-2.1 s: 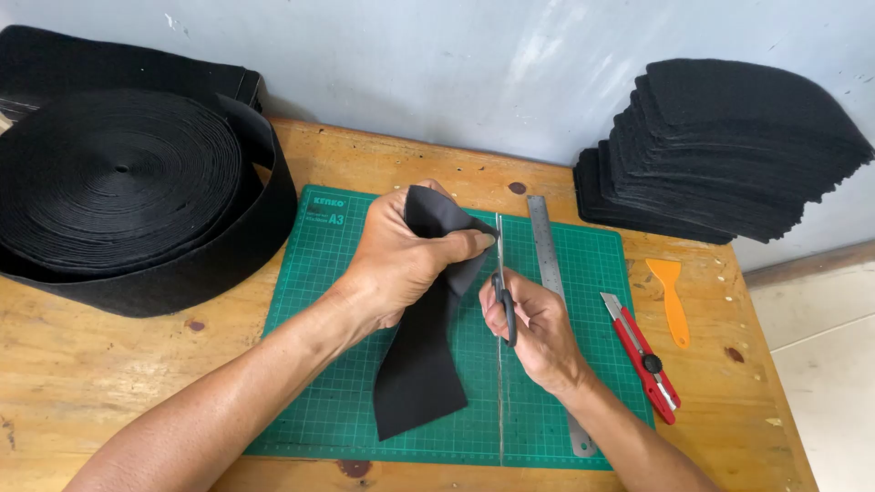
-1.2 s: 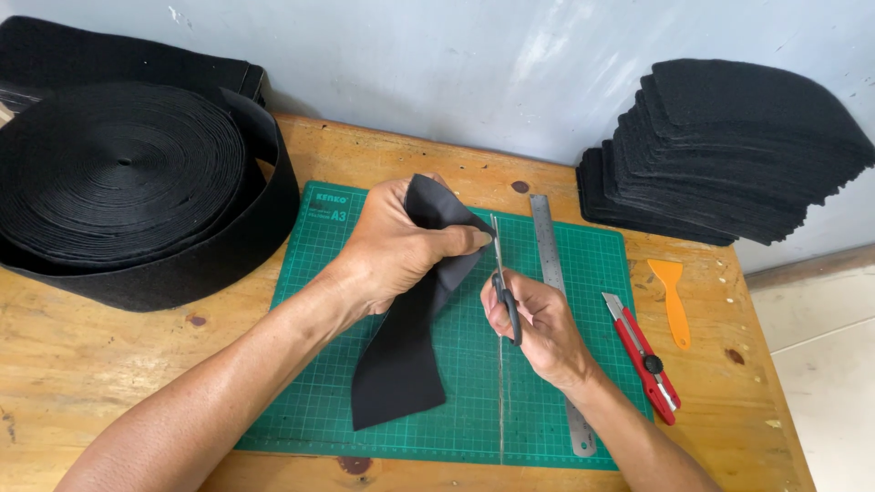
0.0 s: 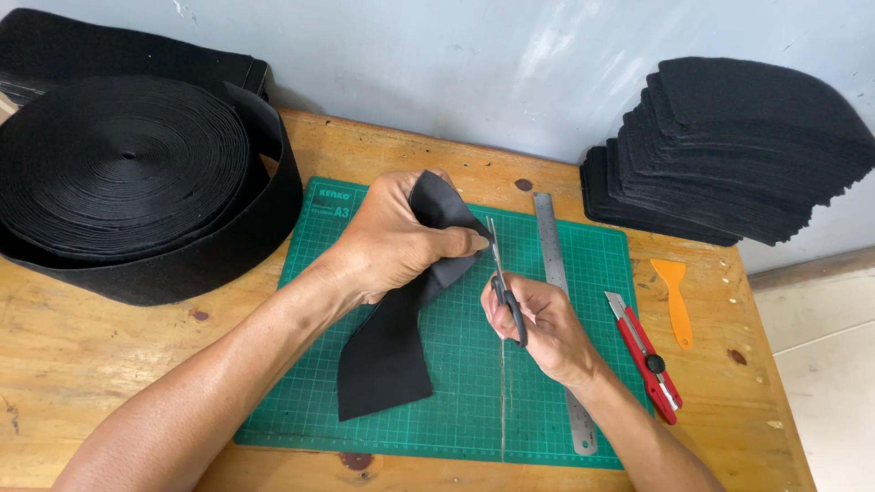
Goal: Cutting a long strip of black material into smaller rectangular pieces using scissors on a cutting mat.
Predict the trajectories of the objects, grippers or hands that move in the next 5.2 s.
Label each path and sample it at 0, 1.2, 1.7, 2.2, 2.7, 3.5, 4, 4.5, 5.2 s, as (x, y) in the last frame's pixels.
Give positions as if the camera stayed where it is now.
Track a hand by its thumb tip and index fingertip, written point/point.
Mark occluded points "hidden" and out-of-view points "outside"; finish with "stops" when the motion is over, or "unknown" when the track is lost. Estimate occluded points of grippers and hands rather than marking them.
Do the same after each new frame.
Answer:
black-handled scissors: (502, 280) (502, 281) (503, 282) (525, 271) (512, 278) (506, 279) (503, 279) stops
left hand: (475, 239)/(465, 231) (474, 240)/(462, 230) (476, 243)/(461, 231) (475, 238)/(465, 226) (477, 240)/(466, 212) (476, 237)/(461, 212) stops
right hand: (490, 308)/(493, 331) (497, 306)/(499, 331) (493, 312)/(498, 329) (520, 296)/(514, 317) (506, 305)/(504, 320) (501, 305)/(500, 324) (497, 302)/(496, 321) (489, 308)/(496, 326) (484, 303)/(500, 329)

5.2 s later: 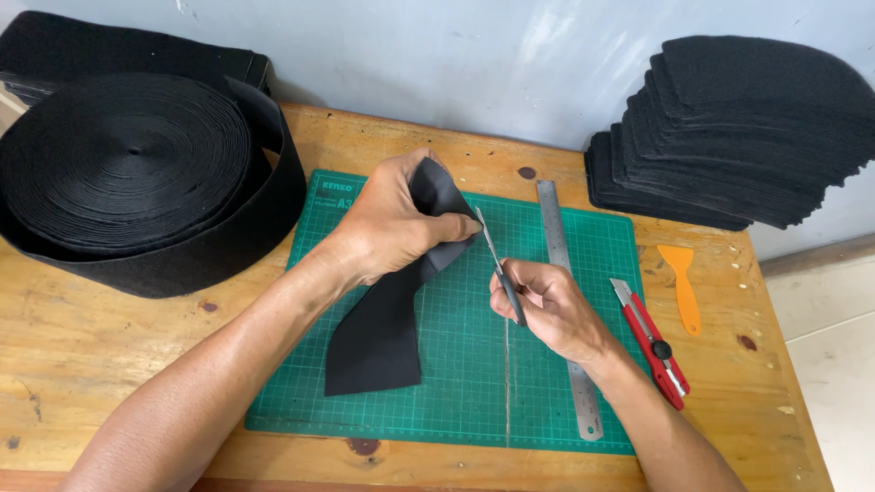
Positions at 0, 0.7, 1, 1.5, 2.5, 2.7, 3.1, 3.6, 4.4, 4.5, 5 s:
black fabric strip piece: (399, 286) (399, 285) (399, 285) (397, 285) (395, 263) (399, 266) (410, 275) (413, 277) (441, 309) stops
black-handled scissors: (499, 267) (500, 267) (499, 268) (499, 268) (603, 213) (591, 216) (520, 250) (551, 230) (517, 258) stops
left hand: (472, 224)/(457, 203) (468, 221)/(453, 203) (465, 221)/(451, 204) (465, 220)/(450, 202) (443, 186)/(434, 163) (449, 185)/(439, 160) (463, 197)/(460, 172) (470, 194)/(461, 181) (492, 214)/(444, 222) stops
right hand: (485, 290)/(502, 315) (484, 289)/(504, 316) (481, 290)/(502, 318) (481, 290)/(501, 317) (609, 234)/(546, 243) (599, 234)/(536, 249) (537, 260)/(498, 301) (534, 247)/(525, 251) (504, 278)/(494, 293) stops

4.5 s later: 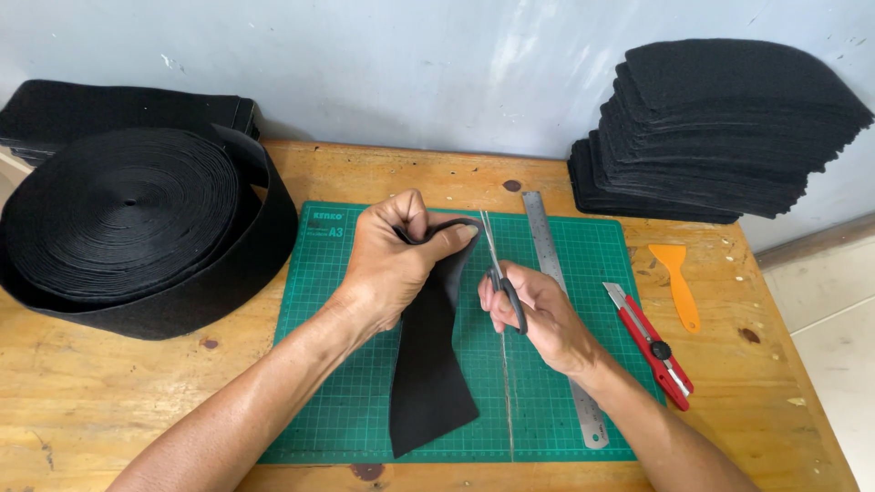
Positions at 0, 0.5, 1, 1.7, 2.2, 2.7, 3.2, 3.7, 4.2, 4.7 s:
black fabric strip piece: (428, 328) (431, 330) (431, 332) (424, 343) (414, 290) (428, 309) (419, 323) stops
black-handled scissors: (499, 272) (497, 271) (493, 271) (531, 234) (522, 250) (504, 273) (504, 274) (500, 274) stops
left hand: (473, 231)/(423, 244) (471, 232)/(422, 242) (472, 233)/(425, 241) (494, 280)/(487, 244) (432, 183)/(404, 168) (460, 207)/(437, 190) (476, 231)/(465, 202) (473, 231)/(456, 201) (465, 230)/(448, 201) (459, 233)/(444, 207)
right hand: (489, 294)/(484, 310) (486, 292)/(483, 310) (477, 292)/(483, 315) (510, 262)/(526, 234) (505, 276)/(498, 280) (500, 302)/(495, 314) (500, 297)/(498, 314) (492, 302)/(500, 319) (479, 301)/(497, 319) (482, 300)/(498, 320)

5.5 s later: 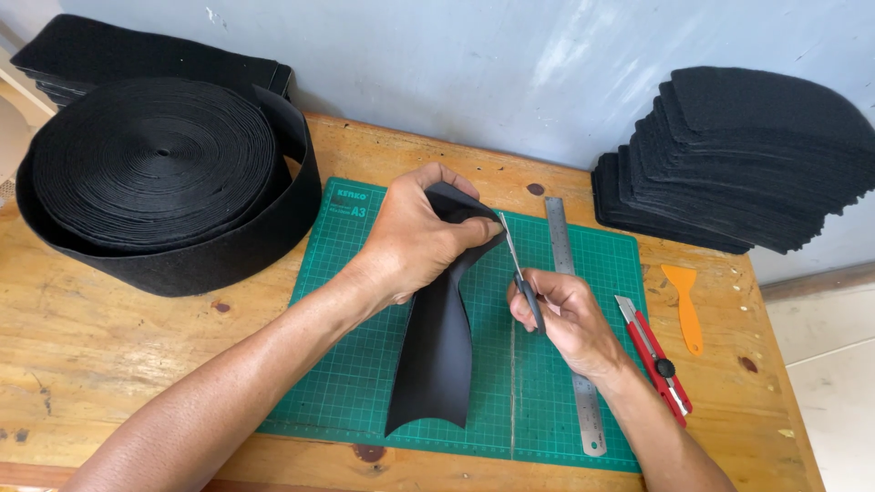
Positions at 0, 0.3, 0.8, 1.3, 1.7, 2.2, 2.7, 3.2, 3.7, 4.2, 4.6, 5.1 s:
black fabric strip piece: (436, 310) (435, 311) (438, 310) (442, 340) (431, 304) (426, 302) (438, 303) (438, 298) (458, 285) (457, 267) (458, 271) (458, 274)
black-handled scissors: (520, 275) (519, 277) (520, 275) (572, 245) (556, 242) (531, 258) (543, 260) (565, 250) (568, 241) (536, 271) (531, 274) (528, 273)
left hand: (494, 229)/(482, 201) (492, 229)/(481, 200) (491, 225)/(476, 199) (505, 255)/(497, 233) (479, 241)/(479, 243) (480, 221)/(484, 231) (511, 241)/(500, 256) (515, 309)/(489, 282) (519, 257)/(522, 266) (505, 218)/(513, 225) (504, 225)/(514, 231) (505, 221)/(515, 234)
right hand: (508, 295)/(518, 320) (509, 298)/(517, 321) (506, 293)/(520, 320) (546, 267)/(550, 244) (533, 270)/(556, 247) (508, 289)/(528, 264) (520, 288)/(535, 263) (531, 280)/(560, 255) (543, 269)/(555, 258) (520, 295)/(532, 314) (514, 296)/(526, 317) (513, 295)/(525, 317)

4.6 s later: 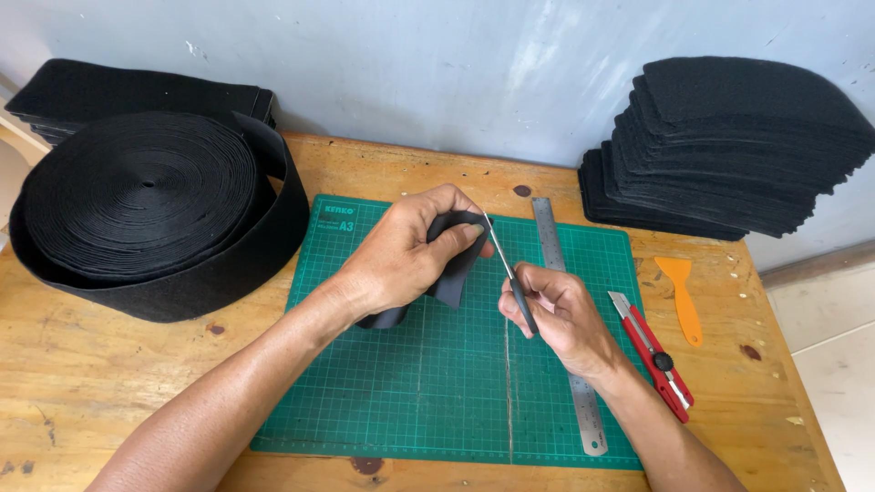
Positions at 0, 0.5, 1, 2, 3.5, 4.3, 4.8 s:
black fabric strip piece: (435, 279) (435, 282) (443, 304) (446, 306) (421, 298) (410, 296) (407, 300)
left hand: (477, 230)/(488, 236) (477, 226)/(489, 238) (493, 239)/(503, 246) (493, 244)/(507, 252) (479, 242)/(489, 252) (474, 244)/(487, 256) (472, 252)/(485, 263)
right hand: (495, 299)/(510, 319) (494, 298)/(509, 320) (495, 302)/(499, 325) (493, 299)/(494, 324) stops

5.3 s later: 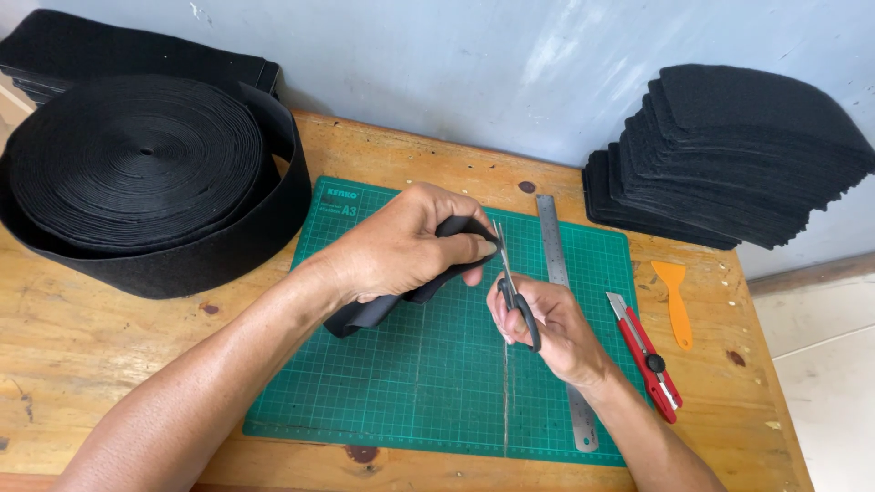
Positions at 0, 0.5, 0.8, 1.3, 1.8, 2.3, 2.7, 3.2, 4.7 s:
black fabric strip piece: (414, 288) (408, 285) (408, 285) (405, 284) (404, 282) (403, 283) (401, 281) (446, 280) (451, 293)
black-handled scissors: (510, 283) (506, 286) (509, 286) (506, 283) (505, 284) (504, 285) (504, 283) (560, 252) (526, 275)
left hand: (488, 246)/(497, 258) (481, 248)/(489, 262) (476, 249)/(485, 263) (472, 246)/(482, 260) (474, 244)/(484, 257) (474, 244)/(484, 258) (467, 241)/(478, 252) (494, 224)/(498, 221) (504, 234)/(515, 239)
right hand: (503, 311)/(503, 332) (496, 317)/(505, 339) (505, 315)/(509, 340) (496, 318)/(512, 340) (495, 319)/(507, 339) (494, 317)/(505, 339) (491, 307)/(514, 337) (548, 273)/(533, 299) (509, 298)/(509, 323)

